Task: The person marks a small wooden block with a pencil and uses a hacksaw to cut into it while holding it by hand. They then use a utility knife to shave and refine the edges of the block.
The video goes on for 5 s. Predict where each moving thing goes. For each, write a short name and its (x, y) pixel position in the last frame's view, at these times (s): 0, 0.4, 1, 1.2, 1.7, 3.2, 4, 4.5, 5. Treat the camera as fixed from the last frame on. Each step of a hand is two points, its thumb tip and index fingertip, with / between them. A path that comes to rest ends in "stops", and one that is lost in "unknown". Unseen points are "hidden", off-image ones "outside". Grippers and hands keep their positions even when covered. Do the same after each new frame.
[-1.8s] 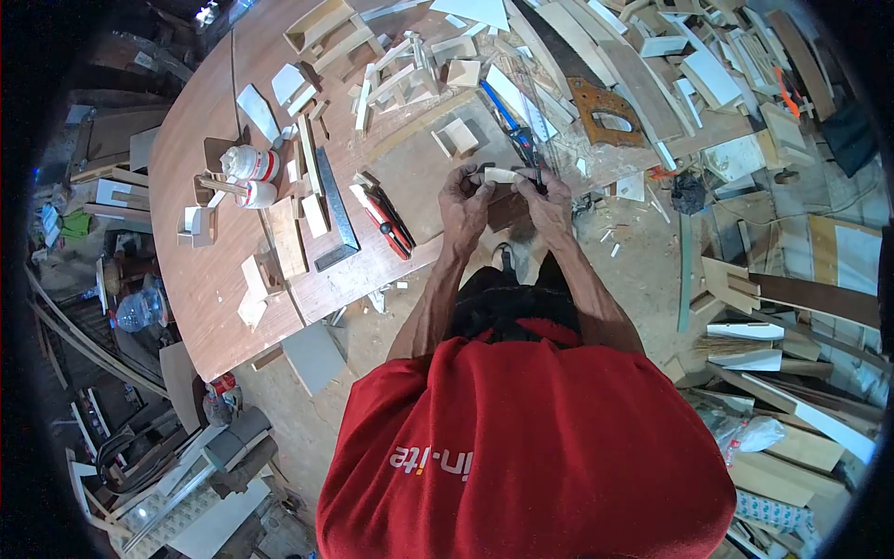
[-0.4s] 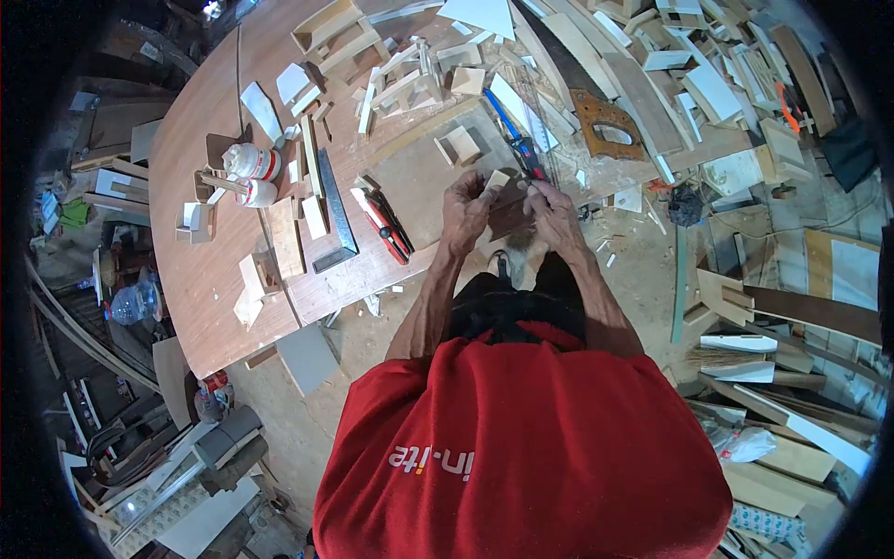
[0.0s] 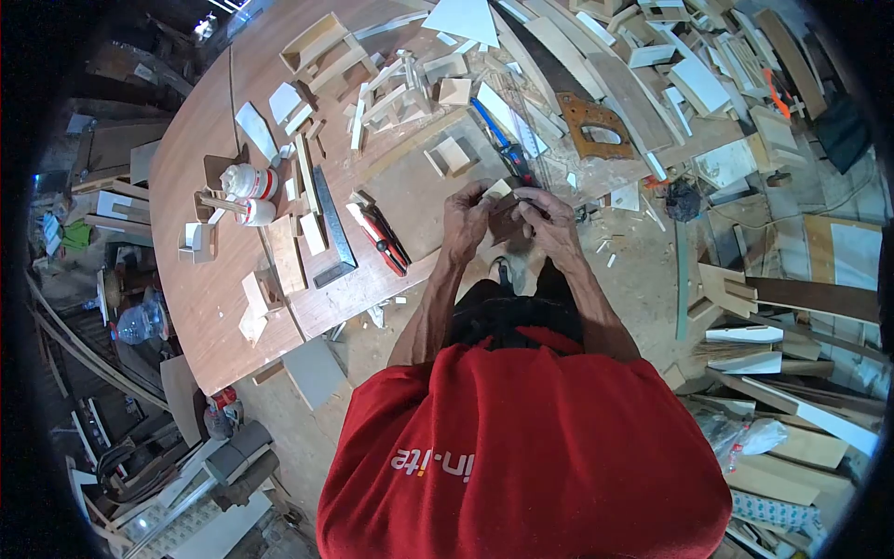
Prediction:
small wooden block: (497, 190) (504, 191) (509, 191) (510, 190) (508, 188) (519, 192) stops
black pencil: (528, 201) (533, 201) (537, 200) (537, 199) (544, 203) (551, 211) (553, 213) (547, 212) (545, 213)
left hand: (494, 196)/(498, 186) (500, 196)/(505, 186) (506, 198)/(510, 186) (506, 198)/(511, 188) (504, 193)/(511, 186) (515, 191)/(519, 183) (522, 194)/(526, 191) stops
right hand: (522, 204)/(515, 194) (526, 205)/(520, 196) (529, 207)/(524, 196) (530, 207)/(525, 196) (536, 204)/(530, 192) (548, 220)/(532, 206) stops

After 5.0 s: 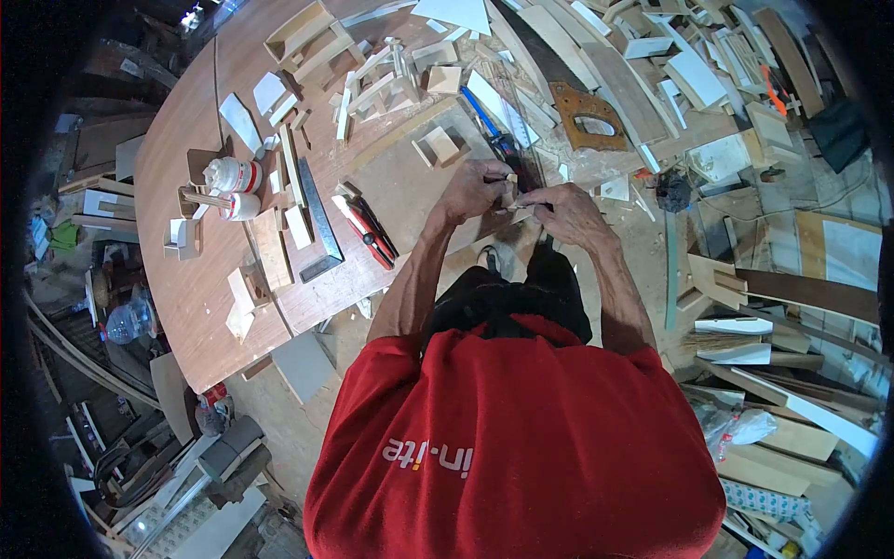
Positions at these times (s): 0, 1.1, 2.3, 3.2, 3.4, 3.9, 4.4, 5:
small wooden block: (510, 190) (474, 196) (476, 185) (476, 185) (476, 185) (476, 185) (469, 186) (477, 188)
black pencil: (536, 205) (531, 184) (532, 162) (574, 190) (572, 198) (547, 232) (527, 249) (525, 251)
steel ruler: (514, 106) (514, 106) (511, 110) (547, 141) (546, 154) (513, 189) (488, 206) (501, 223)
small open wooden box piece: (436, 145) (436, 145) (436, 145) (436, 142) (427, 143) (406, 148) stops
left hand: (507, 188)/(512, 185) (468, 193)/(470, 188) (448, 192)/(422, 168) (447, 166)/(414, 110) (434, 166)/(398, 113) (410, 167)/(376, 118) (473, 206)/(467, 179) (478, 203)/(470, 176)
right hand: (540, 211)/(524, 201) (523, 191)/(531, 183) (522, 168)/(543, 157) (554, 188)/(557, 187) (554, 195)/(556, 195) (530, 228)/(533, 229) (517, 250)/(526, 249) (517, 251)/(523, 251)

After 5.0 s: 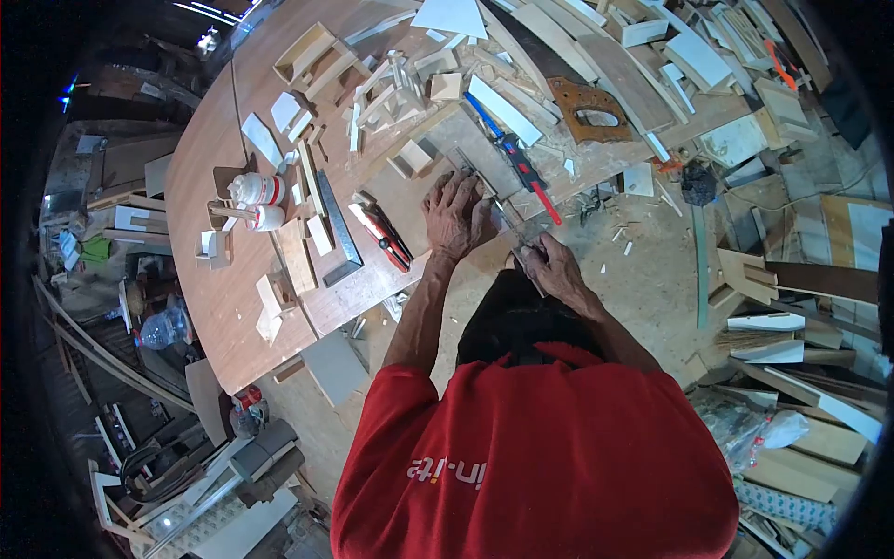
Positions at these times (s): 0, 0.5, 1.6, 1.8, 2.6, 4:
black pencil: (535, 249) (538, 246) (557, 232) (536, 205) (490, 175) (491, 182)
right hand: (526, 249)/(533, 249) (527, 250)/(533, 250) (555, 237)/(555, 236) (542, 214)/(536, 199) (499, 181)/(492, 174) (502, 196)/(500, 190)

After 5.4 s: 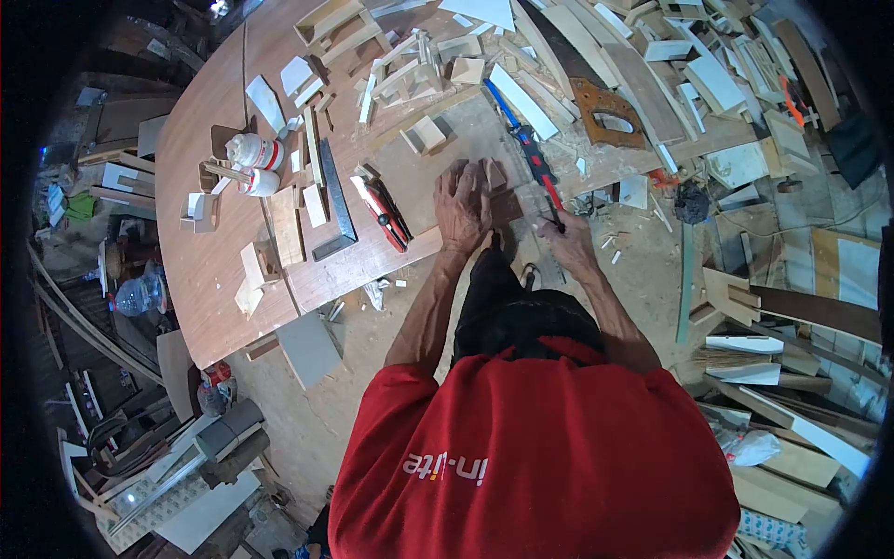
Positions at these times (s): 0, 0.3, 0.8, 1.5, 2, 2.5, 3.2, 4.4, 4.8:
black pencil: (556, 219) (573, 217) (566, 220) (555, 221) (569, 212) (510, 160) (509, 162) (542, 203) (576, 166)
steel ruler: (531, 200) (546, 199) (535, 200) (529, 202) (528, 203) (531, 209) (532, 210) (527, 201) (551, 139)
left hand: (489, 188)/(476, 164) (499, 182)/(465, 154) (487, 176)/(470, 147) (488, 184)/(499, 163) (485, 184)/(498, 163) (495, 188)/(498, 162) (490, 184)/(499, 161) (485, 182)/(499, 163) (486, 178)/(480, 152)
right hand: (540, 225)/(543, 226) (559, 221)/(560, 224) (552, 220)/(552, 225) (548, 226)/(553, 229) (563, 216)/(566, 210) (526, 174)/(521, 162) (520, 182)/(520, 176) (533, 213)/(542, 214) (566, 173)/(573, 173)

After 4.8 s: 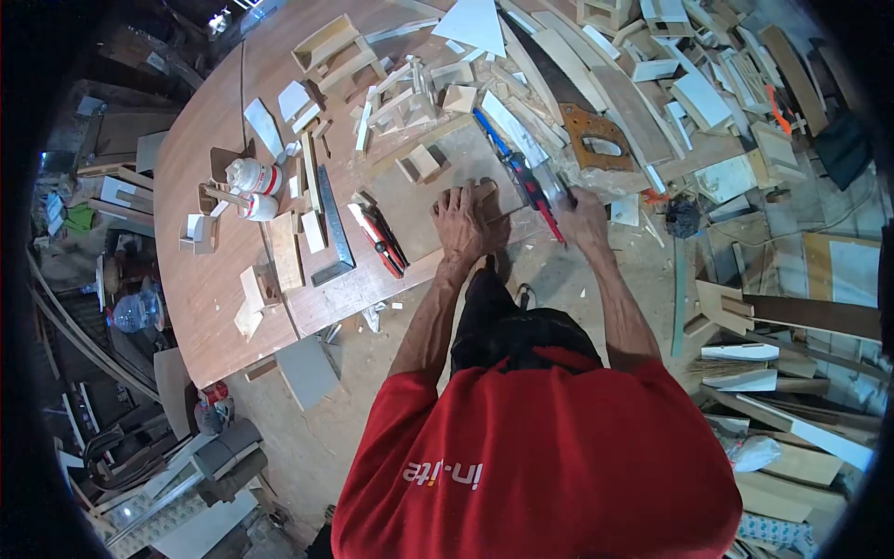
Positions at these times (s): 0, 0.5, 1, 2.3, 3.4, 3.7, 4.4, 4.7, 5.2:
black pencil: (566, 191) (557, 143) hidden hidden hidden hidden (501, 191) (435, 209) (348, 236)
steel ruler: (542, 165) (536, 124) (530, 126) (530, 126) (530, 126) (533, 132) (504, 152) (395, 191) (333, 210)
blue hacksaw with red and black handle: (513, 161) (513, 161) (513, 161) (520, 172) (557, 209) (586, 187) (566, 212) (467, 245) (375, 260)
left hand: (480, 205)/(473, 180) (480, 203)/(469, 179) (479, 207)/(460, 177) (483, 203)/(484, 185) (497, 199)/(492, 176) (544, 170)/(524, 138) (512, 189)/(511, 190) (414, 227)/(417, 226) (353, 246)/(348, 249)
right hand: (557, 198)/(564, 198) (556, 160)/(565, 149) (546, 155)/(547, 141) (537, 215)/(542, 191) (565, 255)/(570, 237) (580, 231)/(596, 225) (546, 258)/(546, 257) (464, 286)/(467, 288) (400, 299)/(411, 293)

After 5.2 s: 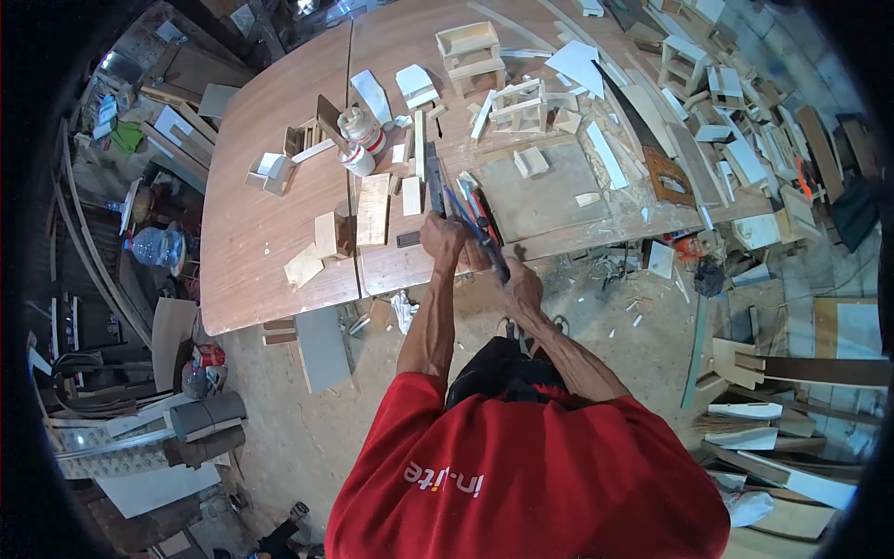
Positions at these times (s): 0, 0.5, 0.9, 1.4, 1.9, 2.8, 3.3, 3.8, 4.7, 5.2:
black pencil: (450, 207) (449, 204) (442, 183) (455, 184) (467, 186) (466, 191) stops
blue hacksaw with red and black handle: (476, 231) (475, 210) (475, 196) (521, 193) (485, 190) (600, 236) (653, 250) (641, 245) (636, 230) (636, 226)
left hand: (452, 217)/(443, 220) (449, 214)/(441, 219) (448, 193)/(444, 197) (466, 197)/(464, 179) (457, 182)/(447, 178) (484, 185)/(469, 169) (589, 206)/(590, 192) (591, 206)/(595, 193) stops
right hand: (492, 271)/(501, 270) (481, 250)/(500, 235) (481, 238)/(494, 239) (508, 231)/(518, 236) (482, 224)/(496, 227) (583, 275)/(584, 266) (639, 283)/(640, 277) (635, 283)/(633, 277) (624, 266)/(623, 257) (628, 263)/(626, 255)

